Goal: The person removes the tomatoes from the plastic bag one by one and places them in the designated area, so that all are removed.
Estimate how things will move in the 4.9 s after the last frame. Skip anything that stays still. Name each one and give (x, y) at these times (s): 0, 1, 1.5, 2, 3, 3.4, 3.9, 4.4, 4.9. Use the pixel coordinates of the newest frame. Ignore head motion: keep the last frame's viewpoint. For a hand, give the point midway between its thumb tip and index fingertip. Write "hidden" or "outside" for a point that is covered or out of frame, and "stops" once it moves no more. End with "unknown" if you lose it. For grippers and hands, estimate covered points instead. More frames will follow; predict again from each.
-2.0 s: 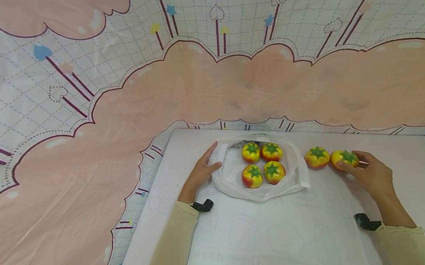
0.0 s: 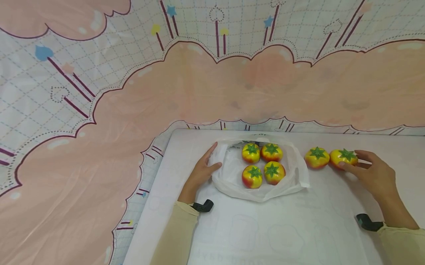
right hand: (346, 156) (346, 150) (336, 150) (321, 151) (291, 158) (280, 160) (269, 162) (262, 167) (252, 171)

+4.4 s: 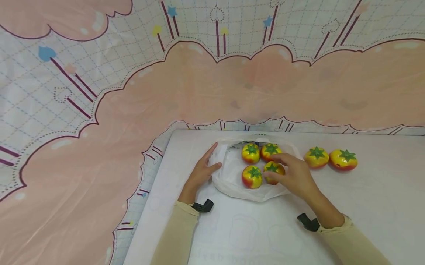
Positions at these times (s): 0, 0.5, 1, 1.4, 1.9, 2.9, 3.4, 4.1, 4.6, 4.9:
yellow-red tomato with green stem: (252, 177) (252, 177) (252, 177) (252, 177) (252, 177) (252, 177) (252, 177) (255, 172) (258, 174) (262, 173)
right hand: (262, 166) (253, 170) (248, 170) (247, 171) (246, 174) (246, 178) (246, 176) (249, 172) (253, 173) (257, 172)

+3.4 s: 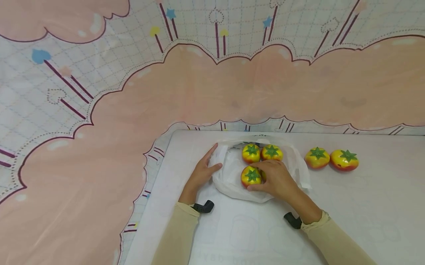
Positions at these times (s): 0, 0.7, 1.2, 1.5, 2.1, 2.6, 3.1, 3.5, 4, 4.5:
yellow-red tomato with green stem: (251, 177) (254, 172) (257, 174) (261, 173) (273, 170) (283, 170) (295, 167) (305, 165) (321, 164) (336, 163)
right hand: (245, 177) (248, 173) (252, 174) (256, 173) (269, 169) (278, 168) (290, 166) (301, 163) (316, 162) (330, 162)

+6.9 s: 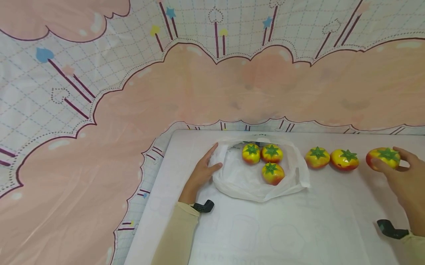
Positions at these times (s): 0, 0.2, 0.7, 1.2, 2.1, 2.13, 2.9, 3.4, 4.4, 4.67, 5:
yellow-red tomato with green stem: (383, 159) (382, 160) (378, 161) (375, 162) stops
right hand: (385, 155) (384, 155) (379, 154) (377, 158) (374, 160) (374, 160) (375, 160) (376, 158) (380, 148) (368, 146) (349, 147)

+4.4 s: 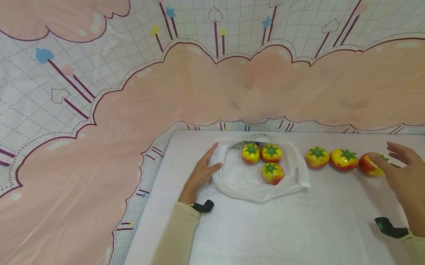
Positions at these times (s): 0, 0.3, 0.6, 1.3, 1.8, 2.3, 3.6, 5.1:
right hand: (379, 147) (367, 145) (349, 146) (318, 156) (304, 162) (288, 163) (266, 170) (263, 173)

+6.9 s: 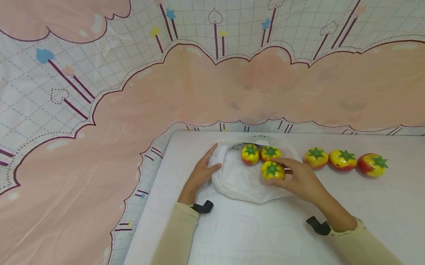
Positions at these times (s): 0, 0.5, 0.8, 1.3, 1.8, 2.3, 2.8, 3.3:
yellow-red tomato with green stem: (273, 172) (279, 169) (280, 169) (284, 168) (289, 168) (297, 167) (305, 168) (313, 168)
right hand: (265, 171) (271, 169) (272, 168) (276, 167) (282, 166) (291, 166) (298, 166) (308, 166)

